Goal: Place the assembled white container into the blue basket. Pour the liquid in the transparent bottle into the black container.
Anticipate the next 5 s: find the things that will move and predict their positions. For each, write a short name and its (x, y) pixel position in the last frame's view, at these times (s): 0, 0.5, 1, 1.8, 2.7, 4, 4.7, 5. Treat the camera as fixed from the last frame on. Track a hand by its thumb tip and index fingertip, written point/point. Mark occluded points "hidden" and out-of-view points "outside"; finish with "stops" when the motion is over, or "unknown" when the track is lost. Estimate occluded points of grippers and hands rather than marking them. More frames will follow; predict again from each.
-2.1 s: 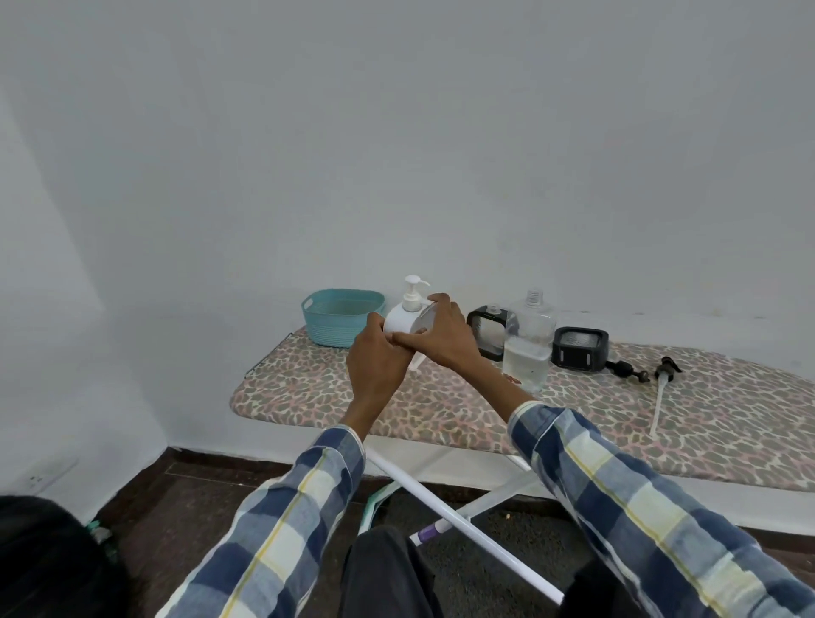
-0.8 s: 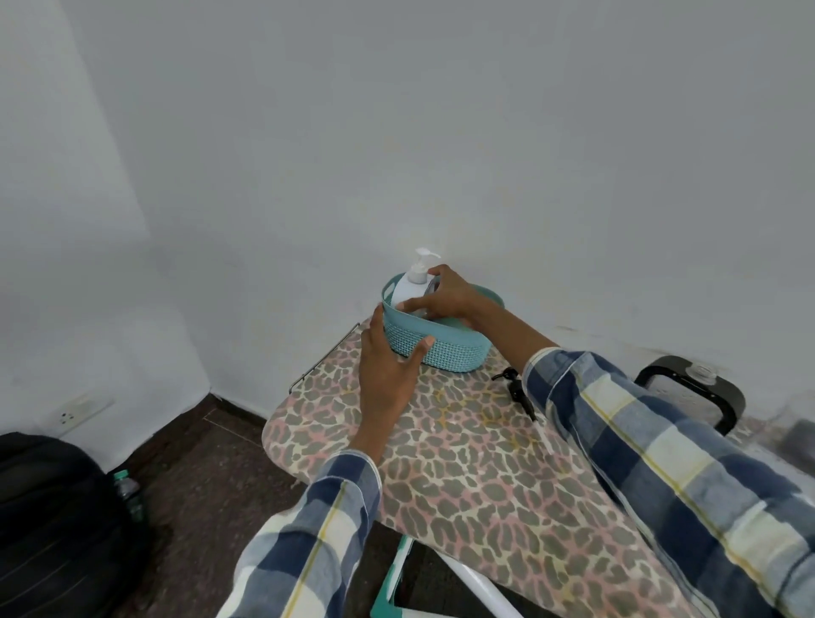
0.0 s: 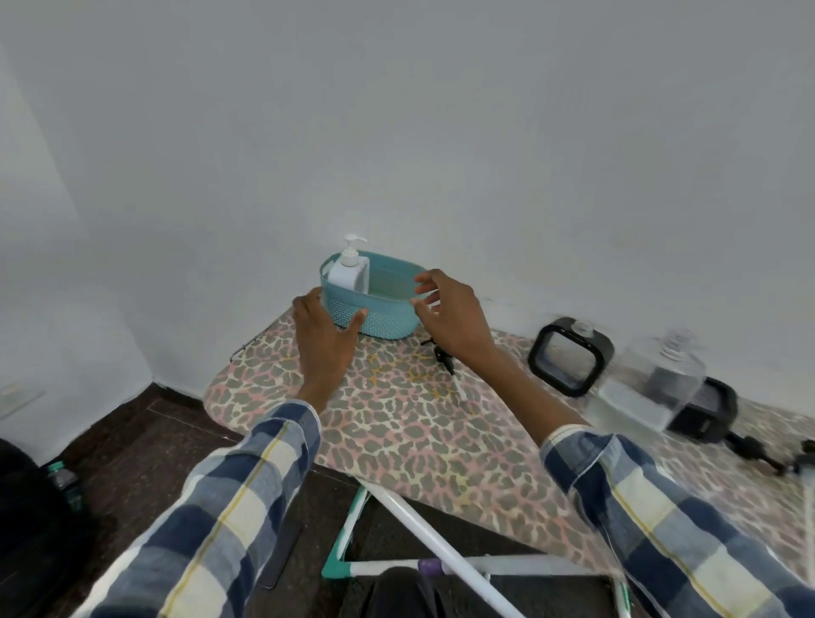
black-framed square container: (703, 409) (703, 409) (703, 409) (705, 412) (747, 476) (565, 384) stops
transparent plastic bottle: (647, 389) (647, 389) (647, 389) (647, 389) (647, 389) (696, 398) (700, 397) (710, 401)
left hand: (364, 312)/(324, 298) (539, 359)/(522, 345) (680, 441)/(611, 375) (662, 450)/(605, 398) (660, 446)/(599, 420) (553, 385)/(549, 357) (546, 385)/(542, 351) (545, 385)/(544, 356)
right hand: (414, 300)/(417, 280) (557, 375)/(551, 362) (772, 455)/(771, 442) (714, 435)/(727, 453) (748, 525)/(778, 498) (650, 426)/(713, 417) (655, 423)/(724, 397) (677, 431)/(726, 389)

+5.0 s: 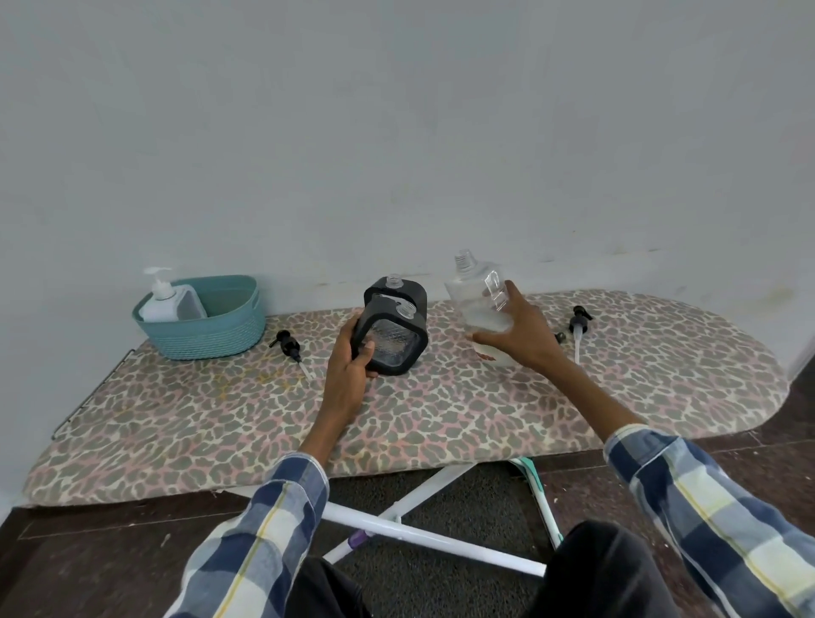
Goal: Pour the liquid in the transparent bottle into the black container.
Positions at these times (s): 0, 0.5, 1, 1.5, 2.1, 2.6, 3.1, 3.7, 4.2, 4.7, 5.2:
transparent plastic bottle: (481, 303) (460, 314) (458, 320) (455, 319) (455, 318) (457, 313) (456, 310) stops
right hand: (465, 335)/(491, 290) (470, 345)/(470, 299) (468, 349)/(464, 303) (469, 348)/(460, 299) (472, 344)/(461, 299) (477, 341)/(462, 294) (476, 336)/(459, 289) (479, 331)/(459, 286) (481, 328)/(459, 282) stops

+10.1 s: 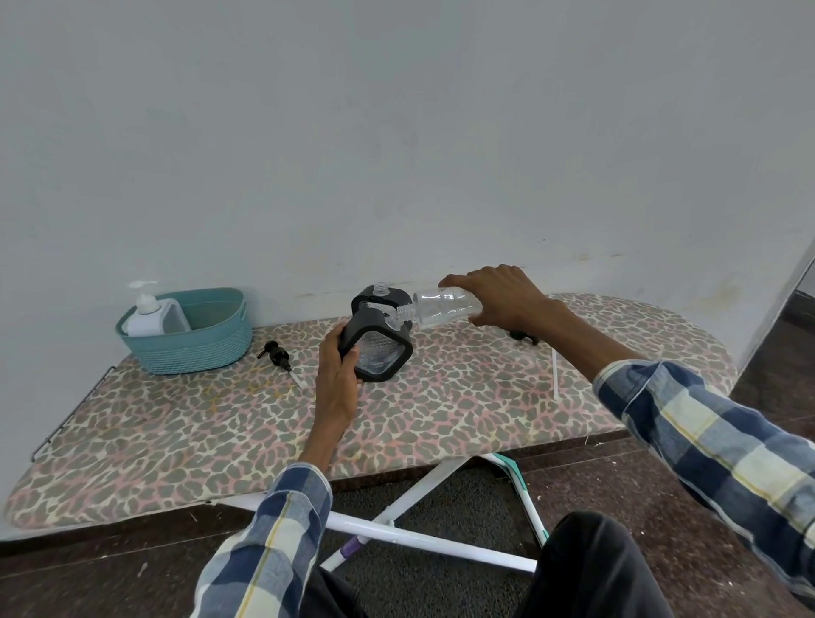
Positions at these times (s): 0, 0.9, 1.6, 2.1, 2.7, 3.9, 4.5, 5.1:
transparent plastic bottle: (441, 307) (440, 308) (441, 308) (441, 306) (442, 307) (438, 306) (467, 304) (470, 308)
right hand: (468, 315)/(443, 276) (470, 315)/(445, 277) (471, 314)/(445, 278) (471, 313)/(445, 277) (471, 312)/(445, 276) (447, 340)/(446, 298) (443, 323)/(479, 301) (391, 351)/(416, 322)

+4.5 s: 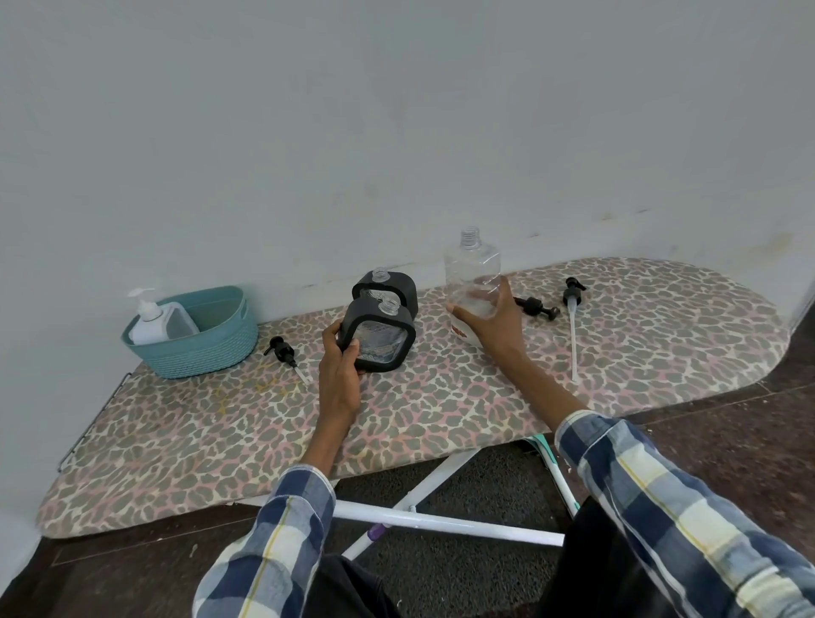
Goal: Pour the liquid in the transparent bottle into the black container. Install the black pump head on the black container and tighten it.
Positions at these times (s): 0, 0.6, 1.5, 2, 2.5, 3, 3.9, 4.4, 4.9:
black-framed square container: (377, 334) (375, 336) (361, 342) (366, 342) (365, 342) (365, 342) (365, 342) (366, 342) (374, 339)
black pump head: (284, 352) (284, 352) (284, 352) (297, 338) (308, 335) (283, 303) (297, 270) (349, 279) (363, 302)
left hand: (353, 338)/(351, 324) (353, 341)/(353, 331) (295, 346)/(295, 348) (306, 335)/(285, 362) (312, 327)/(301, 352) (285, 302)/(288, 311) (291, 270)/(299, 265) (343, 283)/(351, 270) (368, 305)/(368, 297)
right hand: (447, 306)/(486, 278) (391, 342)/(417, 308) (373, 354)/(388, 324) (381, 344)/(386, 311) (379, 346)/(386, 315) (378, 346)/(387, 318) (382, 346)/(390, 318) (381, 344)/(391, 318) (387, 343)/(397, 320)

